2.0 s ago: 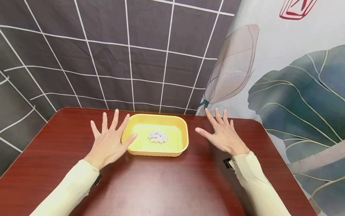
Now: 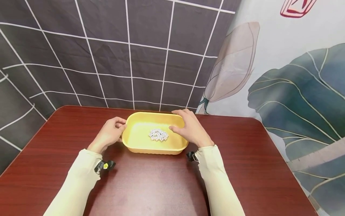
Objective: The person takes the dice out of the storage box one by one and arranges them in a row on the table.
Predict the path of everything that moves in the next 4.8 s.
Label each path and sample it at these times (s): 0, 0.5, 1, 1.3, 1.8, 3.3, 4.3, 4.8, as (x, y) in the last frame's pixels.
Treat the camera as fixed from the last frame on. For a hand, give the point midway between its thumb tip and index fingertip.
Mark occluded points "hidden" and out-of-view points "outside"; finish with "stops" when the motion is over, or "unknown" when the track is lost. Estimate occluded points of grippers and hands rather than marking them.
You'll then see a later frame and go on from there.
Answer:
small white die: hidden hidden hidden hidden (168, 133) (173, 127) (192, 127) (195, 131)
right hand: (173, 120) (169, 127) (171, 130) (173, 133) (172, 135) (177, 130) (195, 129) (198, 133)

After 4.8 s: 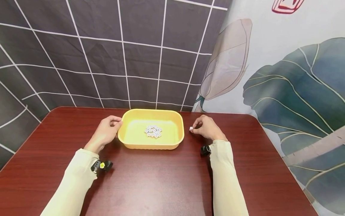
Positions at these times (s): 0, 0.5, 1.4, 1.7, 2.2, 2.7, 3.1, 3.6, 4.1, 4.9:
right hand: (195, 131) (196, 133) (190, 124) (182, 122) (169, 123) (162, 128) (163, 131) (166, 135) (164, 136) (162, 135)

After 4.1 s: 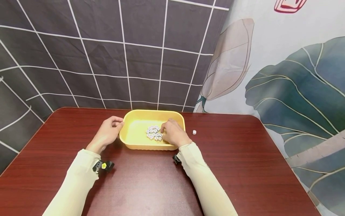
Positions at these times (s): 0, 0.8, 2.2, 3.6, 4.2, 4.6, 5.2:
small white die: hidden (160, 132) (180, 123) (200, 129) (199, 133) (197, 132) (195, 132)
right hand: (166, 136) (163, 135) (183, 126) (203, 131) (202, 135) (200, 134) (199, 133)

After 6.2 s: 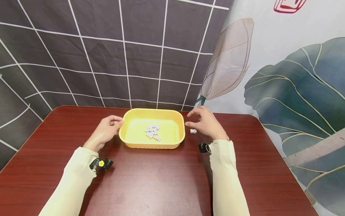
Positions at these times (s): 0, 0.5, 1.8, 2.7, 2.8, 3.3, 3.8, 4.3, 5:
small white die: hidden hidden hidden (159, 134) (158, 133) (160, 130) (165, 128) (170, 126) (182, 123)
right hand: (190, 121) (177, 124) (163, 142) (161, 137) (161, 137) (162, 133) (168, 130) (173, 129) (184, 125)

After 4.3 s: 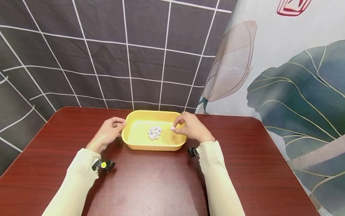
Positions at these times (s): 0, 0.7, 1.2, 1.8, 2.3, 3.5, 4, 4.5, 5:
small white die: (172, 128) (184, 125) (192, 125) (200, 126) (202, 130) (200, 133) stops
right hand: (175, 130) (187, 127) (195, 127) (204, 128) (205, 132) (204, 135) (202, 131) (195, 124) (186, 123)

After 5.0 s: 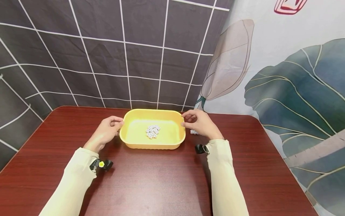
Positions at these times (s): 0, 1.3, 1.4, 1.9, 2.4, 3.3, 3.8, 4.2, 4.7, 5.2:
small white die: hidden hidden hidden hidden hidden (160, 130) (162, 128) (164, 126) (170, 124) (177, 123)
right hand: (184, 122) (160, 127) (160, 128) (162, 131) (163, 133) (162, 133) (164, 130) (167, 128) (173, 127) (180, 125)

